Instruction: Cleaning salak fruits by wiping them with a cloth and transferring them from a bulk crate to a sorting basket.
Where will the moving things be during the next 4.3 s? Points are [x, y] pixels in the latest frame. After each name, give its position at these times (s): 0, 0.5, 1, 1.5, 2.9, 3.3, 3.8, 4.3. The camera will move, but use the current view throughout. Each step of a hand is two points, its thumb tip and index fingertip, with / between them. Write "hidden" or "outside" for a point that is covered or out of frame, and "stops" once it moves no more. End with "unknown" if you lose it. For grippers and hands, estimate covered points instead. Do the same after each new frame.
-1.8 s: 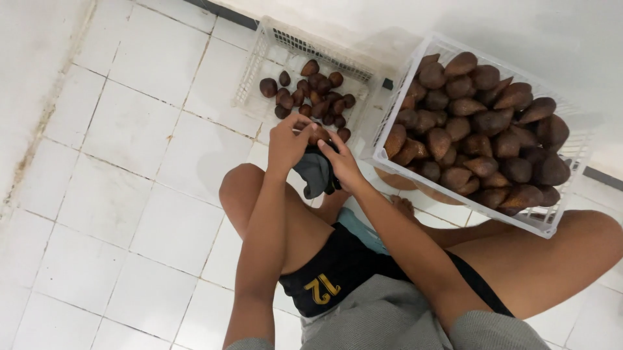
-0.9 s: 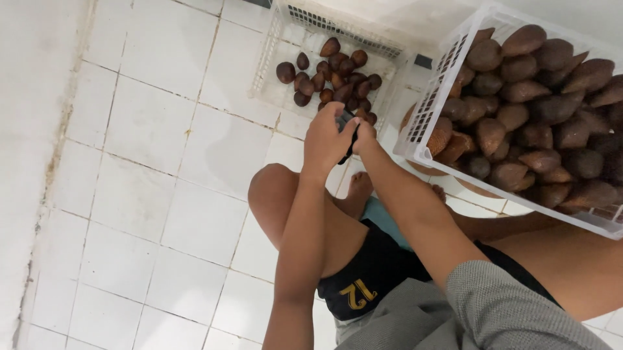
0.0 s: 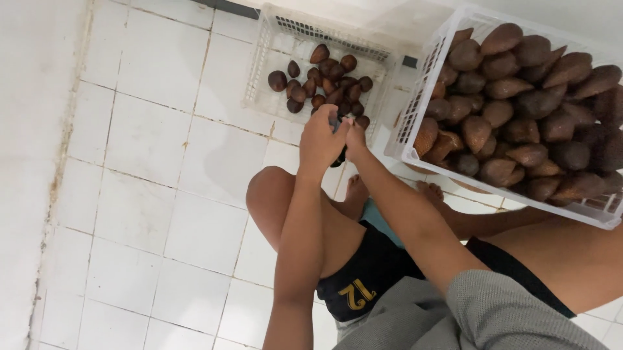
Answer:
grey and yellow cloth: [337, 136] [354, 203] [443, 205] outside outside outside outside outside
dark brown salak fruit: [540, 101] [540, 101] [540, 101] [540, 101] [590, 136] [611, 148] [598, 173] hidden
left hand: [349, 119]/[336, 110] [342, 128]/[328, 120] [336, 139]/[336, 143] [387, 135]/[407, 125] [575, 147]/[598, 120] [593, 160]/[607, 132] [605, 188]/[610, 149] [594, 183]/[595, 187]
right hand: [348, 116]/[343, 117] [349, 176]/[347, 177] [468, 199]/[459, 169] outside outside outside [607, 184]/outside outside

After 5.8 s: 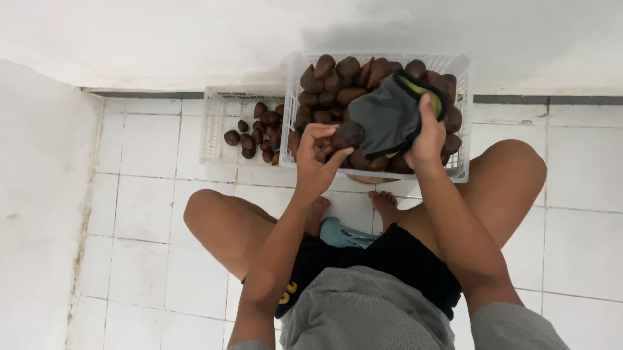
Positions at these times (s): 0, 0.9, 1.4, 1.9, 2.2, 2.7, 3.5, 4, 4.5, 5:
grey and yellow cloth: [394, 115] [386, 119] [389, 118] [390, 120] [390, 120] [390, 121] [351, 131] [363, 135] [356, 122] [344, 137]
dark brown salak fruit: [349, 135] [336, 136] [337, 138] [340, 139] [343, 139] [345, 142] [335, 154] [342, 151] [350, 148] [342, 142]
left hand: [349, 146]/[334, 131] [342, 145]/[327, 126] [343, 143]/[338, 120] [345, 145]/[340, 118] [344, 146]/[344, 123] [339, 142]/[336, 132] [358, 149]/[341, 135] [348, 144]/[333, 129] [361, 162]/[339, 138] [339, 148]/[326, 144]
right hand: [423, 88]/[413, 98] [433, 101]/[402, 91] [419, 108]/[405, 97] [417, 110]/[404, 98] [415, 109]/[401, 99] [416, 108]/[402, 99] [362, 140]/[348, 116] [378, 157]/[380, 127] [365, 111]/[365, 123] [350, 159]/[340, 130]

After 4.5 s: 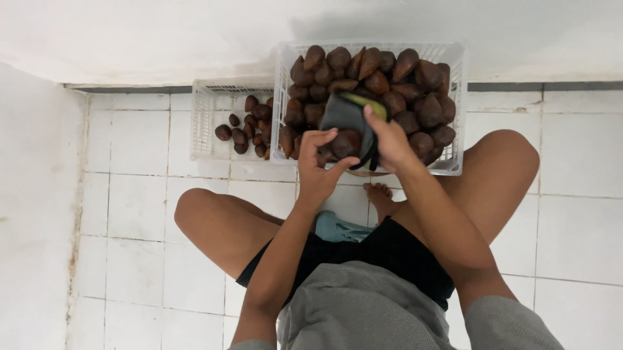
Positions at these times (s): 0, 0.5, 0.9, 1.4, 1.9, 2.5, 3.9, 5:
grey and yellow cloth: [350, 117] [337, 133] [373, 111] [354, 116] [338, 139] [378, 116] [353, 118] [393, 102]
dark brown salak fruit: [345, 144] [336, 137] [331, 133] [335, 141] [335, 145] [336, 150] [340, 144] [338, 149]
left hand: [356, 158]/[332, 134] [333, 143]/[320, 139] [320, 137]/[317, 140] [338, 149]/[317, 138] [347, 160]/[324, 143] [335, 164]/[317, 141] [337, 148]/[337, 131] [335, 153]/[336, 133]
right hand: [359, 105]/[360, 117] [344, 156]/[334, 126] [391, 99]/[399, 108] [360, 111]/[370, 111] [348, 148]/[336, 124] [397, 99]/[396, 99] [360, 112]/[359, 114] [428, 94]/[407, 87]

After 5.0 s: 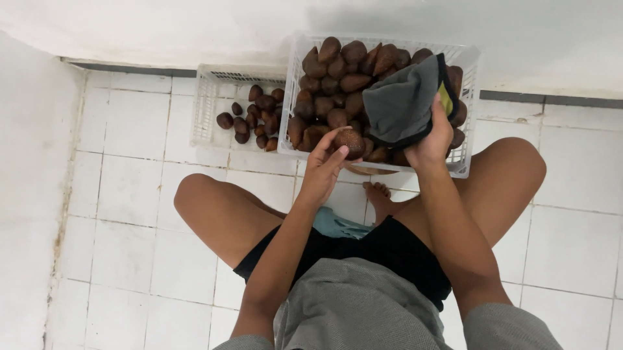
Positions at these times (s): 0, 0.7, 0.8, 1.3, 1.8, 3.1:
grey and yellow cloth: [407, 101] [408, 109] [407, 110] [358, 135] [408, 107] [329, 154]
dark brown salak fruit: [349, 144] [349, 144] [346, 143] [350, 155] [334, 148] [267, 150]
left hand: [346, 147]/[347, 128] [337, 142]/[349, 129] [341, 144]/[347, 126] [360, 163]/[355, 135] [325, 146]/[339, 128] [274, 147]/[274, 136]
right hand: [443, 95]/[422, 87] [443, 111]/[433, 95] [442, 112]/[433, 96] [365, 131]/[365, 157] [442, 90]/[417, 84] [331, 150]/[317, 129]

